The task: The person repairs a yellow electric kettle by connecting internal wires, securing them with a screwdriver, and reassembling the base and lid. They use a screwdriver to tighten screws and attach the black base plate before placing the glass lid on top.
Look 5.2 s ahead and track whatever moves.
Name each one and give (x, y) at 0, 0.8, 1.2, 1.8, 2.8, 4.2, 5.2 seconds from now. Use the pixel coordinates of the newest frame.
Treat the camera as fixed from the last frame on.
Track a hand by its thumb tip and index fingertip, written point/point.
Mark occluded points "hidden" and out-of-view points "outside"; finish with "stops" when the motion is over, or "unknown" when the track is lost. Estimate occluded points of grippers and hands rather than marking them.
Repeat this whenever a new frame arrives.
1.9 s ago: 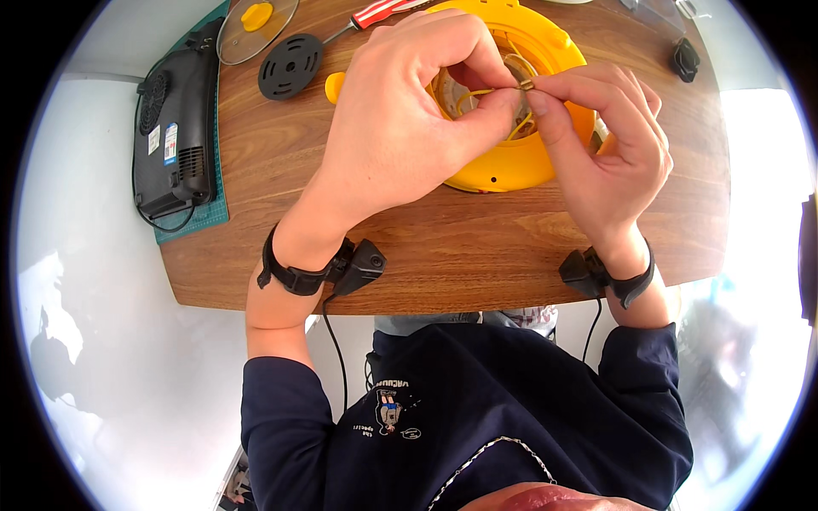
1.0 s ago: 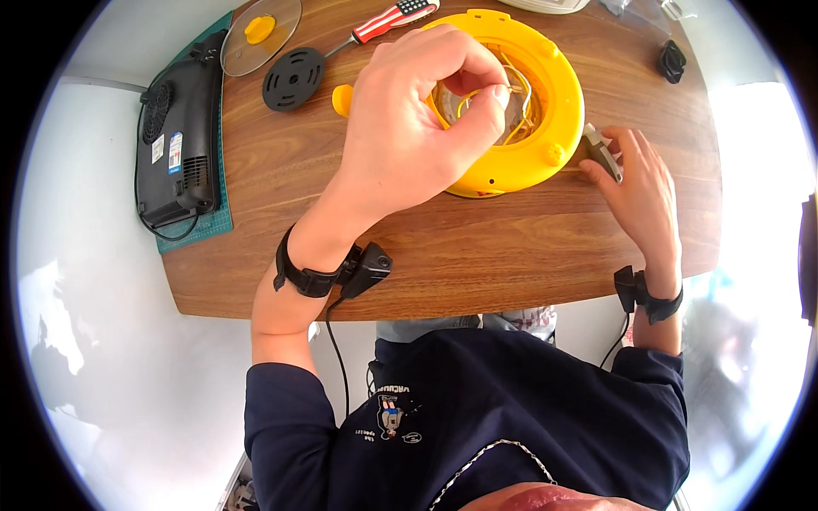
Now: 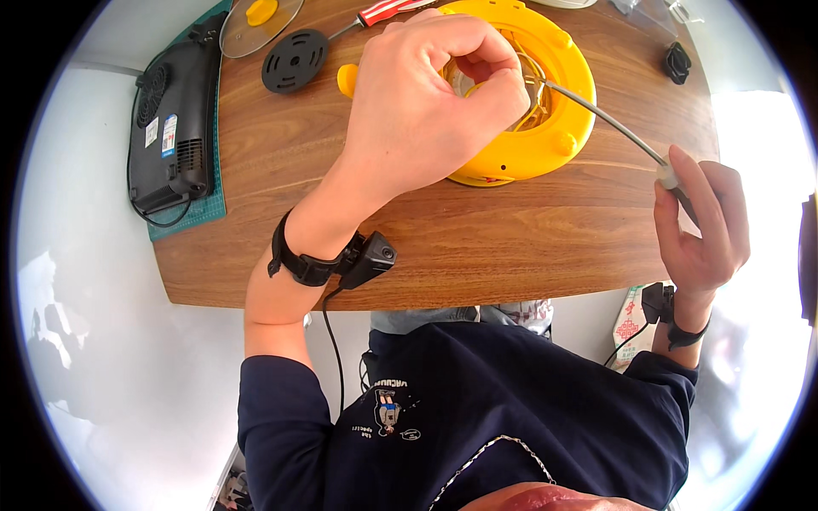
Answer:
grey-handled flathead screwdriver: (647, 152) (644, 150) (640, 149) (632, 158) (628, 151) (616, 142) (662, 162)
yellow wire with brass terminal: (529, 82) (527, 77) (525, 82) (522, 74) (519, 69) (516, 69) (553, 99)
left hand: (512, 78)/(503, 78) (510, 74)/(505, 71) (515, 76)/(507, 74) (506, 74)/(498, 71) (498, 73)/(493, 74) (506, 96)/(494, 85) (523, 108)/(538, 95)
right hand: (674, 178)/(678, 142) (661, 176)/(670, 149) (654, 175)/(663, 150) (644, 184)/(654, 171) (647, 180)/(649, 166) (629, 168)/(636, 160) (664, 193)/(688, 165)

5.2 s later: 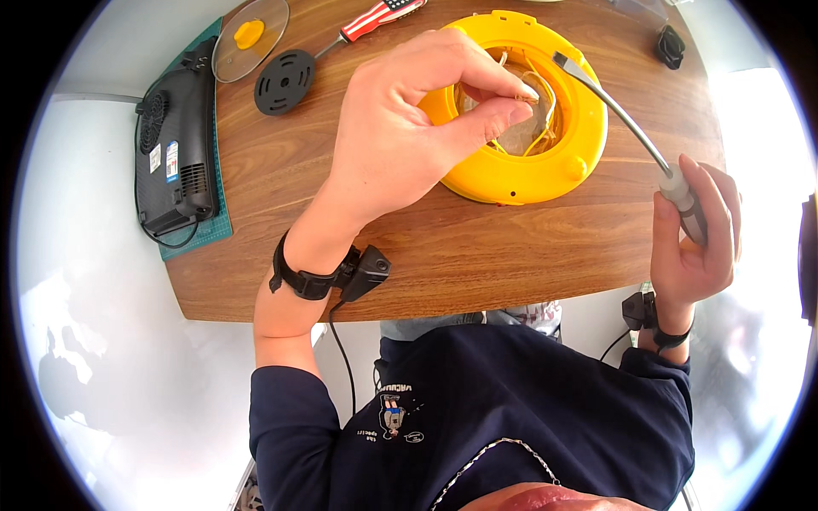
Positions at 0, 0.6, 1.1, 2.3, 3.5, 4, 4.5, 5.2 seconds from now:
grey-handled flathead screwdriver: (656, 155) (624, 184) (615, 182) (611, 130) hidden hidden hidden hidden
yellow wire with brass terminal: (532, 101) (534, 99) (530, 89) (535, 92) (540, 110) (543, 115) (545, 121) (537, 125)
left hand: (503, 113)/(515, 99) (508, 117)/(512, 97) (510, 112)/(511, 90) (513, 102)/(501, 92) (520, 113)/(499, 113) (522, 115)/(503, 113) (523, 119)/(505, 116) (520, 126)/(500, 120)
right hand: (661, 187)/(682, 155) (641, 214)/(654, 196) (629, 218)/(640, 196) (610, 144)/(614, 116) (537, 117)/(554, 98) (538, 117)/(553, 105) (542, 120)/(553, 107) (537, 128)/(547, 112)

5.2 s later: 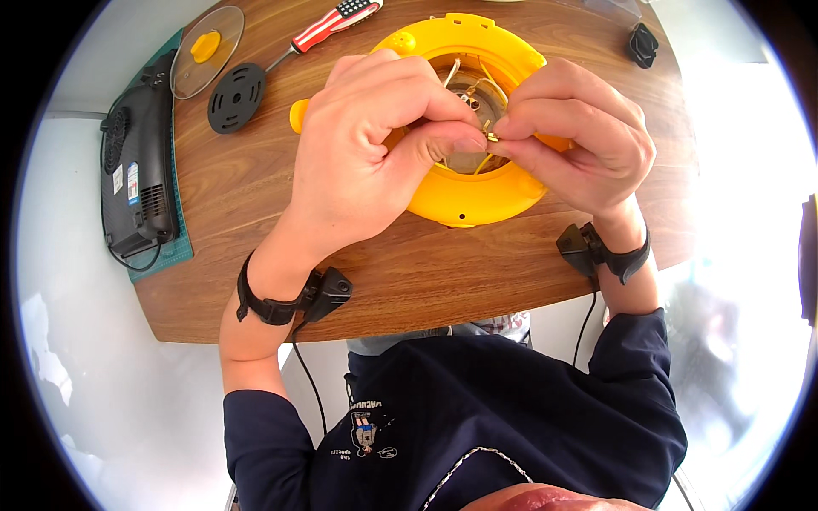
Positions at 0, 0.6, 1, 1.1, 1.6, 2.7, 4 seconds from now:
yellow wire with brass terminal: (491, 137) (497, 135) (495, 139) (493, 140) (491, 140) (489, 135) (485, 119)
left hand: (472, 139)/(449, 133) (470, 140)/(449, 134) (474, 141)/(453, 133) (472, 141)/(448, 133) (476, 145)/(465, 137) (465, 142)/(450, 132) (462, 136)/(462, 110)
right hand: (492, 140)/(501, 122) (490, 140)/(489, 109) (493, 138)/(493, 115) (493, 139)/(494, 117) (490, 140)/(496, 119) (493, 135)/(499, 121) (512, 116)/(503, 103)

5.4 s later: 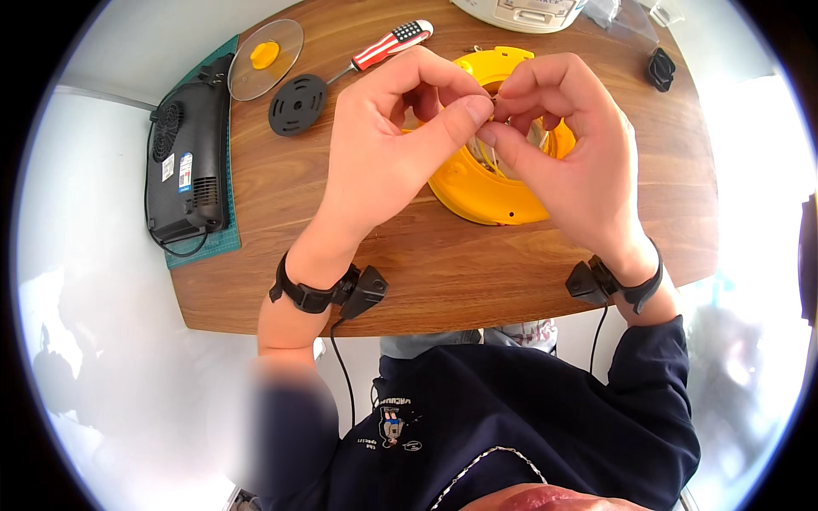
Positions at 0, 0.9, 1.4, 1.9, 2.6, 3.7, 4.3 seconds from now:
yellow wire with brass terminal: (493, 102) (492, 104) (488, 131) (497, 160) (490, 161) (483, 137) (508, 133)
left hand: (481, 114)/(480, 101) (481, 113)/(477, 100) (480, 143)/(478, 119) (477, 154)/(477, 139) (480, 158)/(490, 147) (477, 148)/(484, 116) (490, 220)/(480, 136)
right hand: (491, 131)/(507, 92) (497, 116)/(502, 108) (508, 137)/(510, 129) (509, 158)/(518, 148) (501, 167)/(509, 160) (499, 147)/(499, 136) (526, 119)/(522, 111)

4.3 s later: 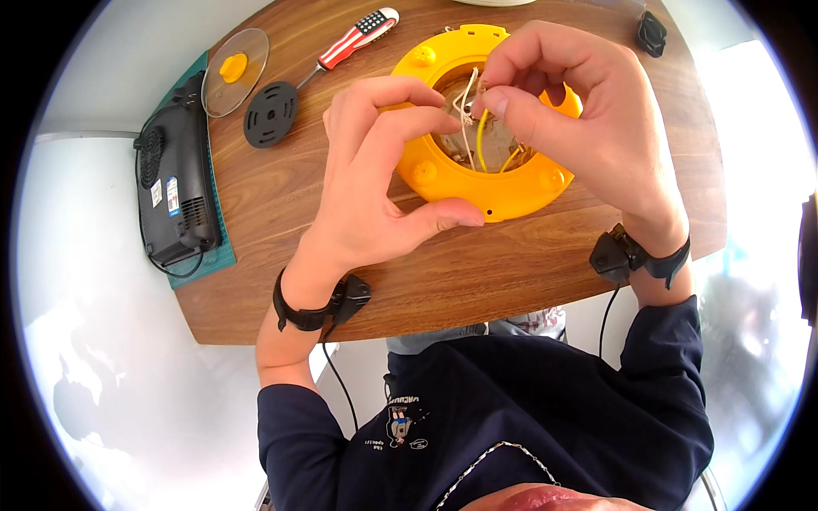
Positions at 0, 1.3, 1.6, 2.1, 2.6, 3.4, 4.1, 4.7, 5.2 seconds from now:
yellow wire with brass terminal: (483, 120) hidden hidden hidden hidden hidden (503, 132) stops
left hand: (475, 215)/(453, 126) (492, 196)/(443, 140) (497, 201)/(442, 140) (496, 204)/(444, 140) (495, 216)/(443, 139) (489, 229)/(439, 136) (492, 217)/(441, 136) (493, 222)/(447, 139) (494, 219)/(449, 137)
right hand: (502, 102)/(497, 93) (514, 142)/(509, 128) (511, 145)/(512, 132) (513, 147)/(519, 137) (507, 150)/(519, 139) (520, 160)/(520, 145) (554, 122)/(542, 105) (537, 127)/(531, 123) (540, 129)/(528, 124)

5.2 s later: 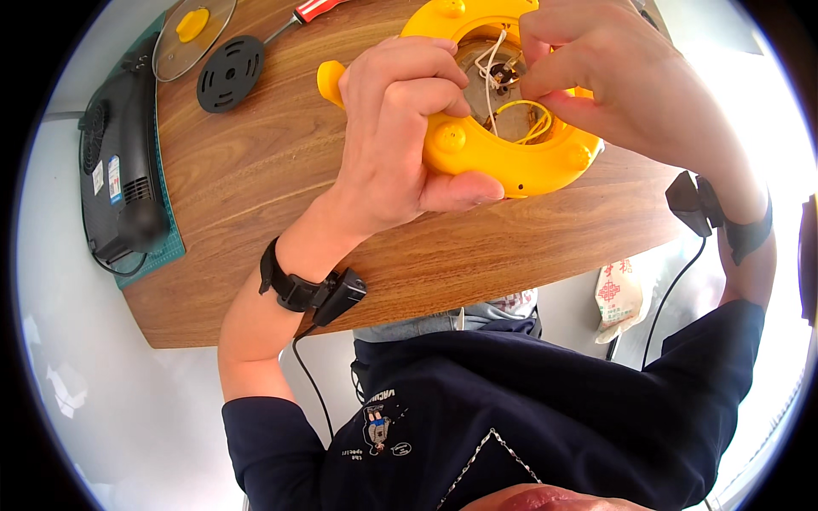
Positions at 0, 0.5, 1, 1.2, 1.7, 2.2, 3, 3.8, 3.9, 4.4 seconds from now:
grey-handled flathead screwdriver: (603, 141) (603, 141) (603, 141) (603, 141) (603, 141) (603, 141) (603, 141) (611, 99) (614, 79) (671, 108)
left hand: (504, 195)/(463, 100) (504, 205)/(467, 102) (505, 197)/(464, 99) (505, 186)/(460, 95) (506, 187)/(464, 101) (503, 185)/(459, 96) (499, 182)/(459, 100) (495, 192)/(452, 98) (494, 192)/(450, 99) (496, 180)/(455, 98)
right hand: (557, 104)/(542, 97) (543, 99)/(544, 106) (547, 91)/(548, 98) (549, 89)/(550, 93) (550, 92)/(558, 100) (553, 93)/(554, 95) (593, 92)/(594, 68) (591, 104)/(591, 83) (608, 101)/(607, 79) (684, 142)/(711, 120)

